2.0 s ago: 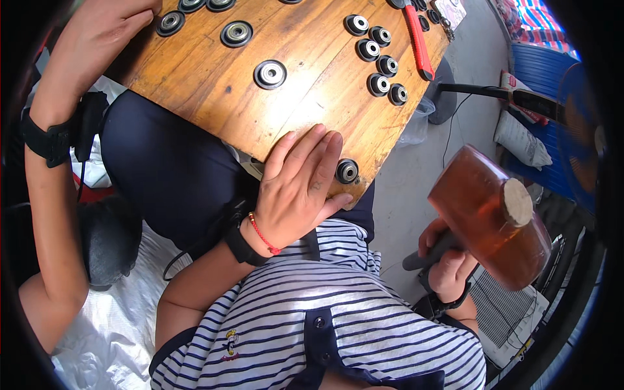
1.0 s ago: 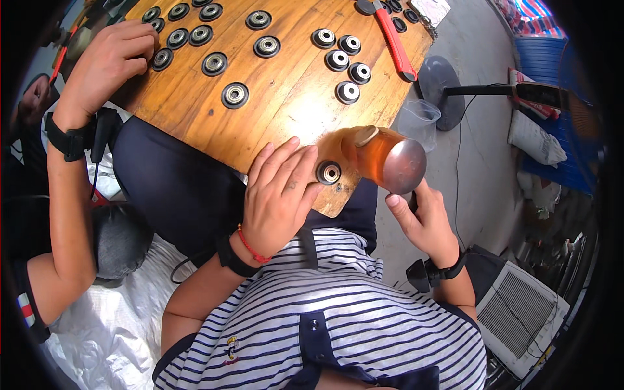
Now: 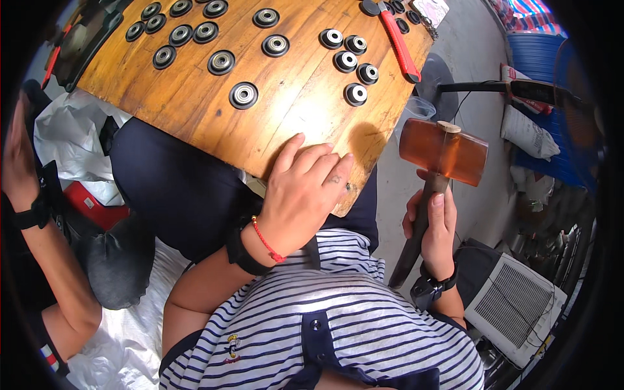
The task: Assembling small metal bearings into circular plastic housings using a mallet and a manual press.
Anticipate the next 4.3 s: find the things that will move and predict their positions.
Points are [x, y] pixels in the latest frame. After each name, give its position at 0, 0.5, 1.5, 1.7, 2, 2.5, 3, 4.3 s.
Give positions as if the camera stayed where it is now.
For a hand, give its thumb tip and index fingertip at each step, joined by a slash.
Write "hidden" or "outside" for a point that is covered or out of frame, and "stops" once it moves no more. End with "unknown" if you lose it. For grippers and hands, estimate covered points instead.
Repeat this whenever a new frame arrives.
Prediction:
amber-headed mallet: [442, 159] [424, 176] [438, 171] [431, 177] [429, 183] [375, 184] [413, 176] [386, 183]
black housing with bearing: [356, 95] [350, 140] [294, 92] [280, 82] [274, 85] stops
black housing with bearing: [345, 61] [345, 61] [345, 61] [345, 61] [347, 114] hidden hidden [273, 71]
left hand: [338, 185]/[345, 146] [345, 186]/[357, 154] [341, 188]/[350, 158] [327, 127]/[331, 91] [346, 163]/[358, 123] [338, 206]/[322, 149] [344, 200]/[347, 153] [340, 204]/[322, 146]
right hand: [438, 191]/[419, 172] [420, 209]/[405, 192] [429, 203]/[411, 182] [427, 205]/[409, 188] [422, 212]/[407, 194] [390, 226]/[395, 208] [403, 212]/[393, 193] [398, 227]/[403, 197]

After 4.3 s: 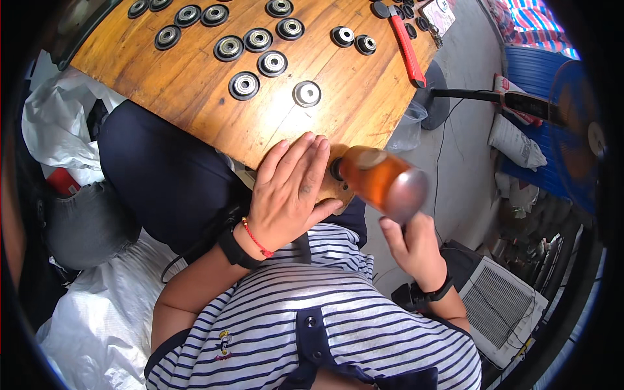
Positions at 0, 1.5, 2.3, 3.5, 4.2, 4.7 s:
amber-headed mallet: [384, 183] [388, 172] [416, 176] [361, 167] [364, 195] [362, 166]
black housing with bearing: [272, 63] [272, 63] [272, 63] [272, 63] [272, 63] [247, 47]
black housing with bearing: [307, 94] [307, 94] [307, 94] [307, 94] [307, 94] [263, 53]
black housing with bearing: [342, 36] [342, 36] [335, 128] [296, 92] [296, 92] hidden
black housing with bearing: [365, 44] [365, 44] [365, 44] hidden [324, 137] [272, 89]
left hand: [335, 202]/[324, 143] [338, 198]/[330, 138] [330, 150]/[344, 132] [331, 189]/[319, 139] [332, 158]/[342, 138] [308, 92]/[250, 39]
right hand: [394, 227]/[399, 199] [394, 216]/[395, 200] [413, 197]/[392, 191] [376, 208]/[382, 184] [366, 190]/[361, 191] [337, 178]/[338, 173]

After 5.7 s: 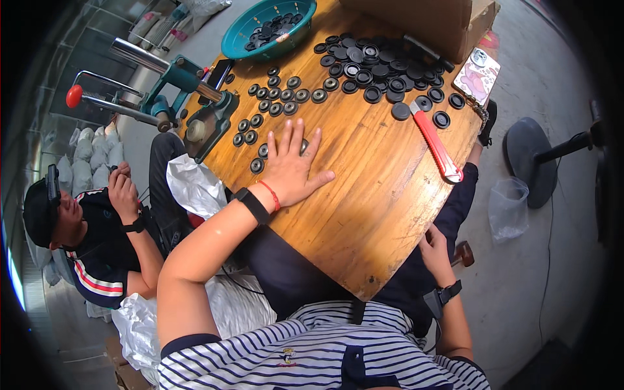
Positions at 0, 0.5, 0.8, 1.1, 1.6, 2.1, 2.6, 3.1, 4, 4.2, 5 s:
red utility knife: [435, 142] [435, 142] [435, 142] [435, 142] [479, 117] [466, 88] [452, 96] stops
left hand: [329, 177]/[315, 130] [277, 127]/[252, 107] [322, 245]/[342, 207] [390, 163]/[391, 133] [403, 93]/[387, 62] [397, 147]/[396, 104] [384, 206]/[386, 164] [416, 307]/[438, 289] [372, 257]/[371, 230] [366, 234]/[365, 213] [355, 224]/[359, 212]
right hand: [418, 232]/[416, 228] [443, 218]/[435, 214] [427, 215]/[424, 210] [469, 199]/[471, 190] [475, 146]/[486, 133] [455, 112]/[468, 90] [391, 166]/[382, 144] [389, 207]/[383, 182] [414, 211]/[421, 181] [408, 209]/[408, 185] [392, 218]/[404, 197]

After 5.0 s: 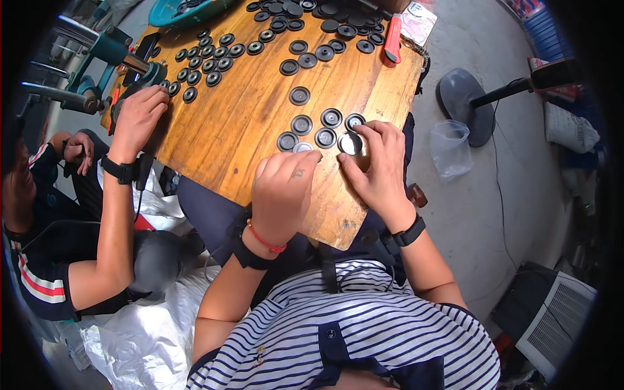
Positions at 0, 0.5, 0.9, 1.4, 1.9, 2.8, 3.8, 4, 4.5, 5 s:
black plastic housing: hidden hidden hidden hidden hidden hidden hidden [298, 56] [289, 103] [289, 103]
left hand: [314, 169]/[316, 155] [309, 156]/[308, 140] [308, 188]/[303, 163] [332, 203]/[324, 157] [330, 200]/[318, 169] [328, 195]/[314, 156] [331, 203]/[324, 172] [325, 192]/[310, 152] [317, 202]/[301, 157] [305, 186]/[289, 160]
right hand: [349, 158]/[359, 133] [345, 190]/[346, 179] [361, 145]/[362, 131] [389, 139]/[393, 130] [385, 81]/[384, 62] [348, 86]/[337, 58] [299, 38]/[289, 26] [322, 74]/[308, 58] [423, 151]/[427, 131] [330, 183]/[329, 181]

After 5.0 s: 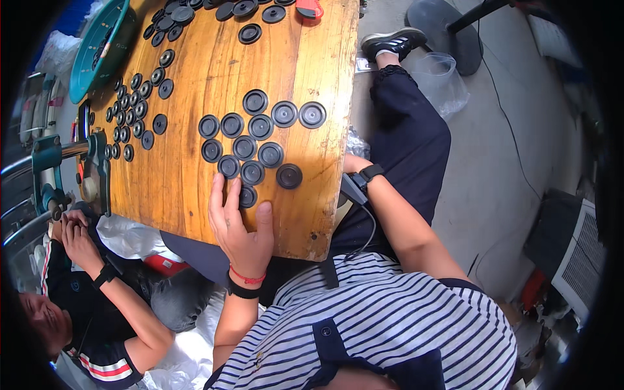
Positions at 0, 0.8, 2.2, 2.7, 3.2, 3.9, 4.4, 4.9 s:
red utility knife: [309, 8] [309, 8] [309, 8] [309, 8] [309, 8] [309, 8] outside [363, 246]
black plastic housing: [312, 115] [312, 115] [312, 115] [315, 129] hidden hidden [300, 143] [300, 143]
black plastic housing: hidden hidden hidden hidden hidden [225, 199] [228, 207] [280, 246]
handful of metal bearings: hidden hidden [382, 201] [268, 225] [238, 224] [247, 228] [251, 237] [275, 261]
left hand: [265, 204]/[238, 182] [277, 242]/[266, 228] [316, 214]/[350, 193] [242, 200]/[254, 202] [208, 193]/[229, 212] [237, 192]/[261, 198] [245, 201]/[262, 212] [295, 238]/[305, 252]
right hand: [319, 162]/[318, 159] [330, 179]/[331, 180] [370, 197]/[360, 179] [295, 142]/[289, 125] [288, 151]/[284, 140] [256, 197]/[241, 171] outside [338, 259]/[344, 227]

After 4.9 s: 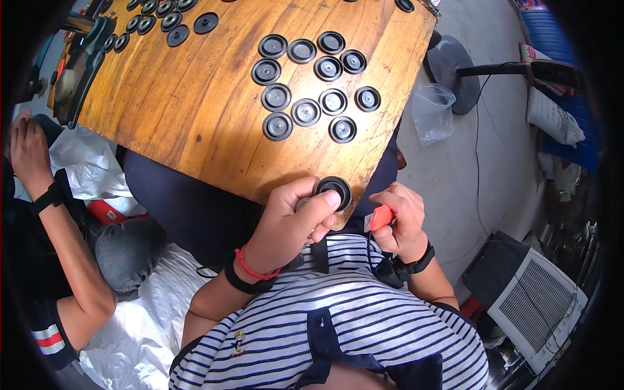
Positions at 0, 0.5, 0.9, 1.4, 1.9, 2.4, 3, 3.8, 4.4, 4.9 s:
red utility knife: [380, 217] [363, 222] [388, 226] [365, 219] [363, 205] [386, 18] [393, 26] stops
black plastic housing: [273, 47] [273, 47] [273, 47] [273, 47] [273, 47] [273, 47] [276, 66] stops
black plastic housing: [305, 112] [305, 112] [305, 112] [305, 112] [305, 112] [305, 112] [320, 128] stops
black plastic housing: [333, 193] [337, 210] [339, 218] [328, 213] [329, 208] [299, 157] [304, 159] stops
handful of metal bearings: [299, 217] [318, 247] [313, 240] [308, 231] [303, 223] [274, 173] [238, 107] [282, 185] [226, 122] [223, 123]
small metal bearing: hidden hidden hidden hidden hidden hidden hidden [362, 188] [367, 149] [356, 149]
left hand: [333, 193]/[336, 210] [334, 212]/[338, 226] [336, 217]/[336, 234] [331, 220]/[329, 238] [335, 216]/[326, 224] [307, 170]/[279, 177] [263, 89]/[248, 105] [258, 155]/[288, 152] [201, 117]/[221, 81] [203, 116]/[224, 77]
right hand: [363, 225]/[373, 194] [350, 233]/[361, 203] [374, 232]/[378, 205] [358, 224]/[366, 195] [347, 219]/[350, 211] [386, 35]/[398, 21] [299, 111]/[291, 61] [360, 197]/[361, 182] [366, 164]/[375, 138] [360, 163]/[365, 139]

